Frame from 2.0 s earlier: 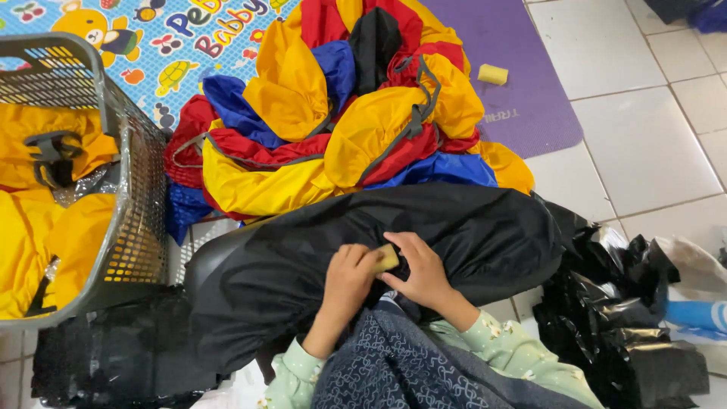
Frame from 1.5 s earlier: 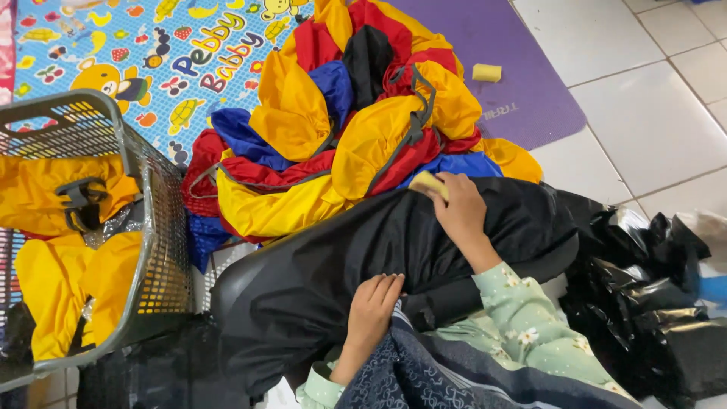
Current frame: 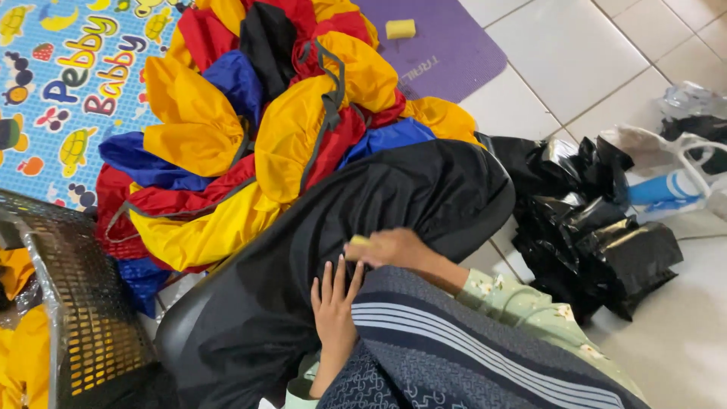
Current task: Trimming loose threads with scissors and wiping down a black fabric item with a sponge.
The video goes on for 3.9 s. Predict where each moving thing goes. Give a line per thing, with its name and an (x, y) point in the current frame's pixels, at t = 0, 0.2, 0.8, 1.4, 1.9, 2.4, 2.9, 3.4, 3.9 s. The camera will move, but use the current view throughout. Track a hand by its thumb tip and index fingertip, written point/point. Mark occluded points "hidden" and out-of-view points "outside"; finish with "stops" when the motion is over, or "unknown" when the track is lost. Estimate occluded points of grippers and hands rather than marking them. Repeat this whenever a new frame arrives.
yellow sponge: (360, 242) (428, 149) (480, 139) (485, 153) (527, 181) (419, 266) (465, 231) (524, 187) (546, 197)
black fabric cover: (341, 239) (343, 243) (356, 227) (354, 237) (344, 253) (333, 254) (327, 291) (283, 229) (328, 253)
left hand: (354, 291)/(361, 264) (343, 291)/(361, 263) (346, 293)/(362, 263) (350, 299)/(360, 275) (267, 370)/(233, 378) (207, 399)/outside (324, 372)/outside (171, 345)/(126, 384) (304, 352)/(286, 298)
right hand: (366, 249)/(350, 242) (423, 163)/(421, 151) (469, 157)/(470, 147) (484, 167)/(488, 148) (517, 176)/(525, 168) (392, 286)/(397, 251) (217, 399)/(201, 376) (522, 131)/(541, 129) (523, 186)/(550, 167)

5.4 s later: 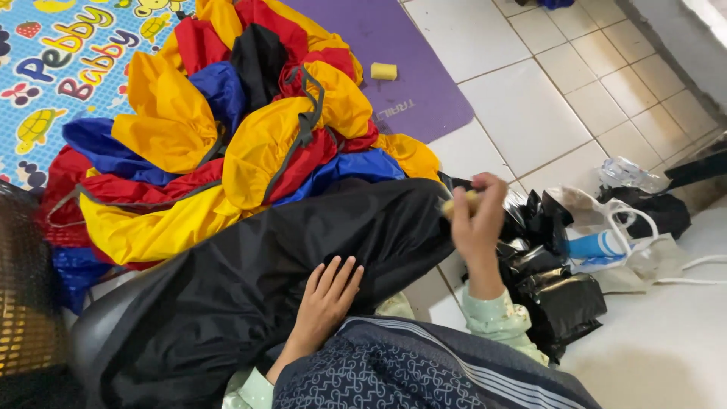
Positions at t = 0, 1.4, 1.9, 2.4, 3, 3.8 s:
yellow sponge: (460, 204) (337, 270) (324, 239) (311, 247) (313, 285) (157, 301)
black fabric cover: (284, 261) (276, 268) (273, 275) (259, 276) (281, 265) (284, 272)
left hand: (353, 285)/(362, 269) (336, 287)/(332, 283) (334, 293)/(327, 288) (304, 293)/(303, 281) (307, 282)/(300, 273) (153, 300)/(150, 320)
right hand: (455, 200)/(466, 184) (338, 266)/(338, 250) (322, 249)/(320, 225) (308, 249)/(332, 243) (311, 296)/(317, 278) (308, 294)/(314, 278)

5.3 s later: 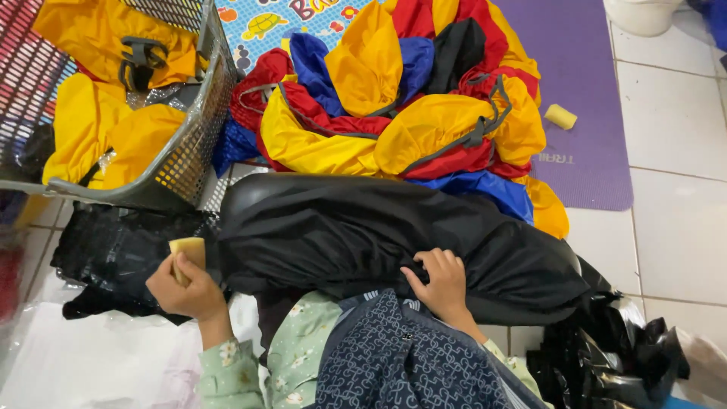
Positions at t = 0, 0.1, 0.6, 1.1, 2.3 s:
yellow sponge: (187, 256) (220, 254) (257, 194) (393, 254) (422, 290)
left hand: (185, 253)/(181, 254) (216, 260)/(208, 258) (251, 189)/(245, 200) (389, 250)/(383, 248) (425, 291)/(438, 260)
right hand: (403, 270)/(416, 262) (404, 268)/(417, 261) (402, 268)/(416, 263) (402, 266)/(413, 259) (561, 289)/(591, 289)

